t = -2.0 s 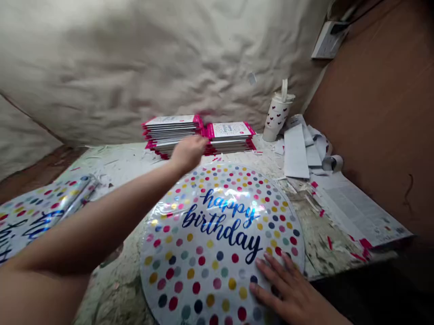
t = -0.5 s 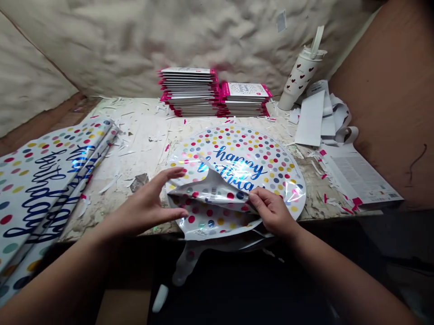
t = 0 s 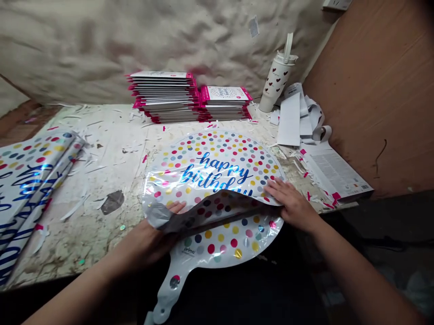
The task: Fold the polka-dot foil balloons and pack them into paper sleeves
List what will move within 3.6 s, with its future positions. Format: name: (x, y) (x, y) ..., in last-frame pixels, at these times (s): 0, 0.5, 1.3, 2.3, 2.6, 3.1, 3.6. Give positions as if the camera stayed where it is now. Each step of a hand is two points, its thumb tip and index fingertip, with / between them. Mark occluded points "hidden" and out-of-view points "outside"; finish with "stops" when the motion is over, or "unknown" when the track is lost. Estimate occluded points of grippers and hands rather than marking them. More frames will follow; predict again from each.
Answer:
polka-dot happy birthday foil balloon: (214, 179) (214, 164) (213, 169) (190, 166) (182, 168) (182, 163) (220, 139)
left hand: (173, 238)/(184, 224) (167, 170)/(159, 176) (207, 204)/(206, 181) unknown
right hand: (286, 207)/(268, 190) (262, 153)/(267, 162) (222, 193)/(227, 172) (165, 202)/(162, 182) (167, 207)/(157, 185) (183, 180)/(178, 179) (234, 170)/(225, 164)

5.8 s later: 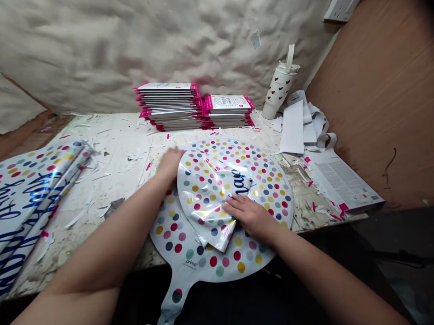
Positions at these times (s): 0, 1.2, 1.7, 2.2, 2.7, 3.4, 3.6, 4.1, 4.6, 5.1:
polka-dot happy birthday foil balloon: (212, 196) (217, 183) (214, 184) (214, 191) (199, 205) (204, 211) (201, 210) (196, 206) (191, 203) (190, 206)
left hand: (192, 153)/(190, 145) (195, 249)/(200, 237) (197, 226)/(201, 229) (211, 242)/(213, 246) (221, 253)/(224, 257) (225, 196)/(236, 182) (229, 194)/(235, 179) (207, 206)/(213, 187) (199, 226)/(200, 199) (207, 237)/(205, 207)
right hand: (239, 215)/(222, 207) (219, 207)/(205, 197) (229, 191)/(235, 171) (256, 181)/(252, 172) (249, 187)/(237, 174) (242, 210)/(242, 179) (237, 212)/(239, 182) (238, 212)/(235, 220) (225, 184)/(229, 193) (217, 205)/(223, 179)

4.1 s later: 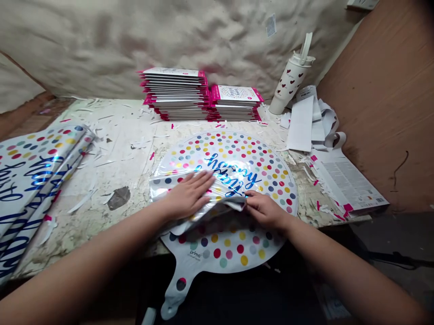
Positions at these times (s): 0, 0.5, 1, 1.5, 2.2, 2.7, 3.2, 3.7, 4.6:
polka-dot happy birthday foil balloon: (200, 198) (195, 194) (193, 197) (203, 198) (226, 195) (223, 191) (222, 187) (237, 216) (271, 166)
white and pink paper sleeve: (348, 182) (348, 182) (348, 182) (348, 182) (348, 182) (348, 182) (348, 182) (324, 181) (251, 177)
left hand: (211, 198)/(218, 180) (203, 217)/(205, 191) (210, 229)/(208, 199) (199, 218)/(210, 196) (210, 215)/(214, 218) (203, 185)/(202, 192) (219, 190)/(218, 186) (232, 215)/(233, 207) (273, 200)/(268, 202)
right hand: (243, 206)/(239, 214) (230, 178)/(233, 187) (221, 198)/(227, 172) (238, 222)/(232, 206) (242, 209)/(235, 210) (222, 197)/(222, 177) (282, 178)/(290, 159) unknown

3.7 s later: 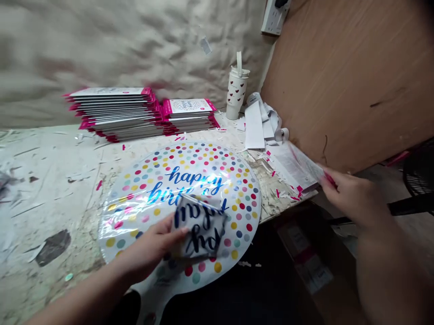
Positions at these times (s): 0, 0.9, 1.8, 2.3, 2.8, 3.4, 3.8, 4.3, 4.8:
polka-dot happy birthday foil balloon: (199, 227) (228, 170) (201, 179) (200, 190) (190, 199) (162, 200) (160, 208) hidden hidden
white and pink paper sleeve: (274, 172) (199, 187) (184, 258) (188, 259) (187, 266) (164, 217) (158, 216) (198, 243) (205, 244)
left hand: (192, 229)/(195, 220) (221, 204)/(221, 206) (203, 215)/(191, 208) (197, 219)/(196, 225) (197, 227)/(200, 230) (146, 224)/(130, 201) (160, 225)/(132, 192) (177, 223)/(179, 226) (180, 225)/(183, 234)

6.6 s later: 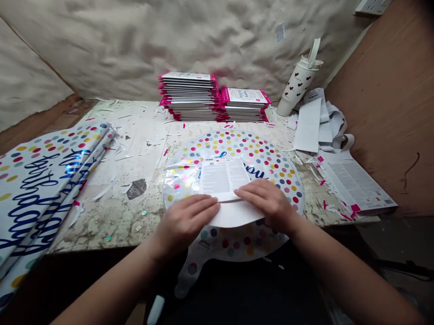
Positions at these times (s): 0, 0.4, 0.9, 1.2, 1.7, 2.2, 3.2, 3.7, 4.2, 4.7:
polka-dot happy birthday foil balloon: (250, 176) (250, 176) (250, 176) (250, 176) (250, 176) (250, 176) (250, 176) (237, 184) (236, 183) (236, 179)
white and pink paper sleeve: (227, 188) (227, 191) (228, 188) (227, 188) (231, 185) (243, 175) (184, 74) stops
left hand: (207, 217)/(222, 204) (225, 233)/(231, 226) (211, 215)/(219, 212) (227, 217)/(233, 222) (223, 207)/(229, 218) (224, 204)/(228, 198) (209, 108)/(214, 106) (228, 245)/(226, 249) (230, 224)/(221, 220) (177, 221)/(181, 192)
right hand: (250, 206)/(238, 199) (245, 224)/(241, 222) (248, 217)/(234, 207) (246, 219)/(235, 209) (235, 220)/(230, 200) (284, 214)/(278, 190) (268, 231)/(255, 221) (276, 237)/(255, 226) (242, 223)/(240, 223) (258, 193)/(256, 201)

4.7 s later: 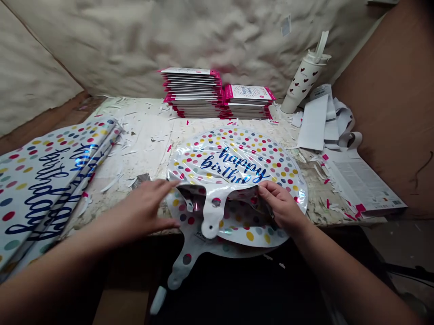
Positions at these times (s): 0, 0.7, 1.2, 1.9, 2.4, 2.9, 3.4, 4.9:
polka-dot happy birthday foil balloon: (236, 173) (236, 174) (230, 173) (231, 158) (229, 157) (232, 157) (228, 162) (193, 153)
left hand: (178, 213)/(182, 186) (183, 193)/(183, 160) (180, 207)/(195, 193) (211, 221)/(214, 224) (184, 167)/(178, 145) (222, 196)/(223, 177) (220, 194)/(224, 177) (229, 210)/(224, 205)
right hand: (258, 189)/(256, 197) (257, 207)/(252, 208) (300, 202)/(284, 189) (285, 161)/(289, 169) (285, 161)/(290, 168) (289, 155)/(296, 159) (262, 188)/(272, 172) (178, 192)/(184, 175)

